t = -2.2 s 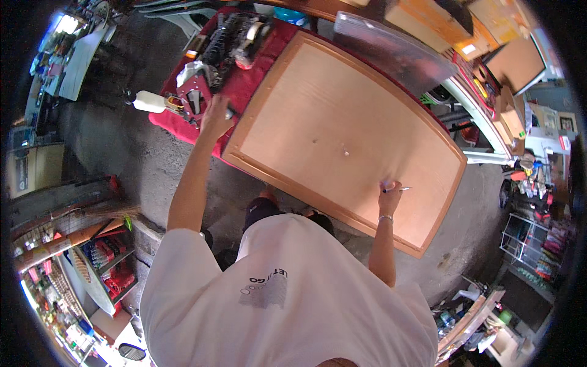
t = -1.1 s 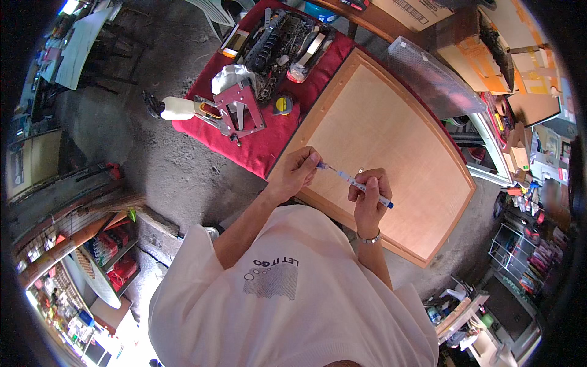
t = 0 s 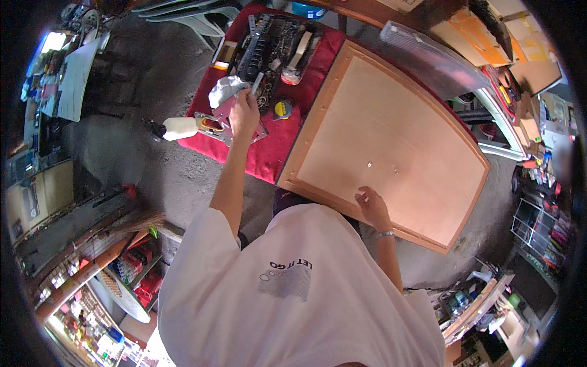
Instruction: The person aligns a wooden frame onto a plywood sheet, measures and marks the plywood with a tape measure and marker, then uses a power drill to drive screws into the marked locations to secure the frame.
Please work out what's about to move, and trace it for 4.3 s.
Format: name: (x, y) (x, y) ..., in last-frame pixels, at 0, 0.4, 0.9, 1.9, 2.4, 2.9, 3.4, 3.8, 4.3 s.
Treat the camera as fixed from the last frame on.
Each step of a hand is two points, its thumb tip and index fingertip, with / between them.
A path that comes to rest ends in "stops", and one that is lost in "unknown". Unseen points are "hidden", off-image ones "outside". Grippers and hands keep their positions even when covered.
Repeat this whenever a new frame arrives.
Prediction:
black and red cordless drill: hidden hidden hidden outside outside outside outside outside (380, 161)
blue and white marker pen: (256, 84) (272, 77) stops
left hand: (256, 96)/(252, 91) (305, 139)/(304, 133) (365, 170)/(367, 163) (366, 165)/(371, 156) (371, 170)/(373, 165) (345, 154)/(344, 151) (289, 196)/(289, 194) (279, 186)/(281, 184) (306, 171)/(305, 169)
right hand: (359, 195)/(363, 190) (403, 184)/(406, 181) (394, 180)/(395, 176) (404, 166)/(405, 165) (392, 120)/(395, 116) (377, 102)/(381, 91) outside outside (376, 177)/(392, 159)

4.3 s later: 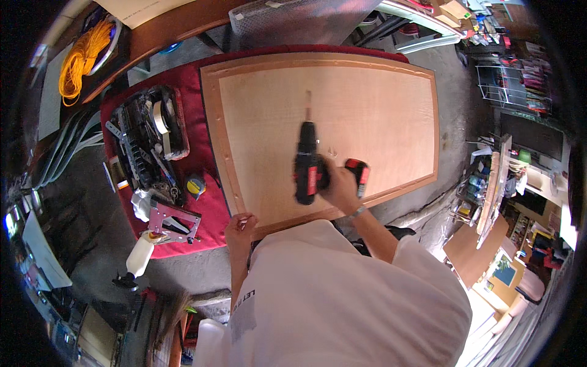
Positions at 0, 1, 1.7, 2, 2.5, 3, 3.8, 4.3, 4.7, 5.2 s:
black and red cordless drill: (310, 171) (376, 145) (376, 145) (376, 145) (376, 145) (425, 137) (448, 167) (448, 169) stops
small metal hanger ring: hidden hidden (378, 237) (395, 235) hidden hidden (404, 182) (405, 184) (405, 182) (404, 187)
left hand: (253, 219)/(252, 216) (338, 216)/(334, 213) (383, 248)/(381, 243) (401, 244)/(398, 240) (408, 218)/(407, 218) (407, 192)/(406, 191) (406, 185)/(406, 193) (406, 186)/(408, 192) (407, 184)/(407, 192) (406, 189)/(405, 195)
right hand: (318, 181)/(323, 155) (325, 154)/(324, 148) (386, 239)/(386, 238) (401, 238)/(401, 235) (373, 165)/(380, 136) (422, 154)/(421, 151) (451, 176)/(450, 172) (451, 177)/(450, 174) (450, 182)/(447, 178) (449, 180)/(450, 173)

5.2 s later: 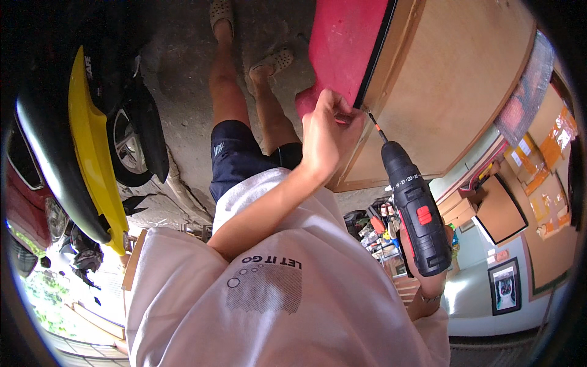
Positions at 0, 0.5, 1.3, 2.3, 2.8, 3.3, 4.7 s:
black and red cordless drill: (418, 209) (419, 209) (420, 209) (424, 208) (411, 208) (424, 221) (442, 132)
small metal hanger ring: (365, 109) hidden hidden hidden hidden hidden (435, 177)
left hand: (358, 114)/(346, 110) (379, 102)/(389, 100) (372, 101)/(384, 98) (372, 100)/(386, 96) (391, 108)/(399, 109) (369, 103)/(367, 93) (402, 164)/(429, 143)
right hand: (418, 220)/(409, 217) (419, 227)/(421, 210) (405, 233)/(415, 216) (415, 228)/(425, 202) (398, 226)/(413, 205) (422, 220)/(437, 208) (425, 190)/(463, 182)

